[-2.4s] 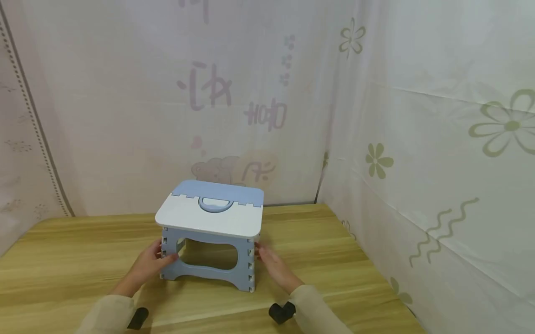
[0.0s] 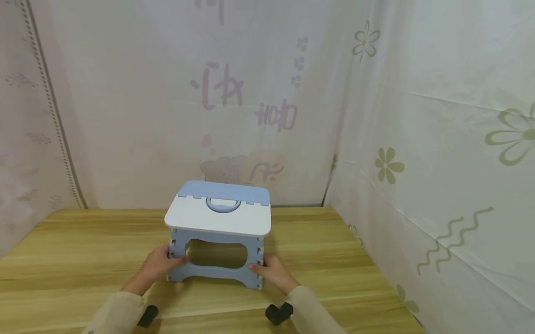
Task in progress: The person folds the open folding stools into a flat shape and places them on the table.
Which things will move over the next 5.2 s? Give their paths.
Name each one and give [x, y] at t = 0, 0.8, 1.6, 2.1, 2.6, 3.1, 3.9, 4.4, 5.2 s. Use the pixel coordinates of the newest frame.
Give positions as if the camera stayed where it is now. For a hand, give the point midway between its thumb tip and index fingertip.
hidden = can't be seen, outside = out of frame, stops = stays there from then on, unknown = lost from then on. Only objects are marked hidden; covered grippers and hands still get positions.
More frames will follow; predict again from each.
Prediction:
left hand: [193, 256] [190, 267] [195, 272] stops

